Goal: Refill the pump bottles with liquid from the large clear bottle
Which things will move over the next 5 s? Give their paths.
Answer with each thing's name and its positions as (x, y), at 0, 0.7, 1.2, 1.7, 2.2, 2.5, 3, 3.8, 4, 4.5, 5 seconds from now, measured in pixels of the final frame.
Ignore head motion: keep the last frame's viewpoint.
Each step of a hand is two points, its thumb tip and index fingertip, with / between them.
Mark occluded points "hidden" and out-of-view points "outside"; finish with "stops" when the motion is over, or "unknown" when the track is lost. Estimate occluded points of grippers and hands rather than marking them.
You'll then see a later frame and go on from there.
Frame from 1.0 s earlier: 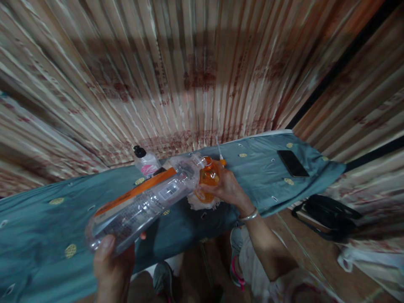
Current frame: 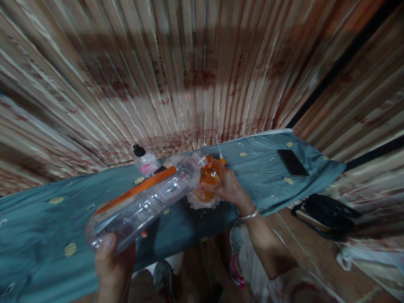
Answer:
large clear bottle with orange label: (146, 203) (149, 201) (150, 200) (152, 200) (154, 199) (154, 199) stops
left hand: (121, 226)/(114, 216) (122, 225)/(123, 216) (123, 225)/(125, 218) (124, 227)/(125, 215) (123, 228)/(123, 214) (123, 229)/(120, 213) (122, 230)/(119, 213) (121, 230)/(124, 220) (122, 231)/(121, 218) stops

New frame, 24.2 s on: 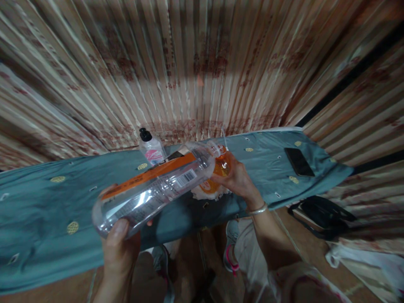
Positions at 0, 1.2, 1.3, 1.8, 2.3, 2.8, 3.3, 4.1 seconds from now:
left hand: (132, 215)/(111, 184) (131, 215)/(110, 184) (132, 215)/(110, 183) (131, 216)/(112, 186) (131, 216)/(119, 191) (131, 217)/(115, 187) stops

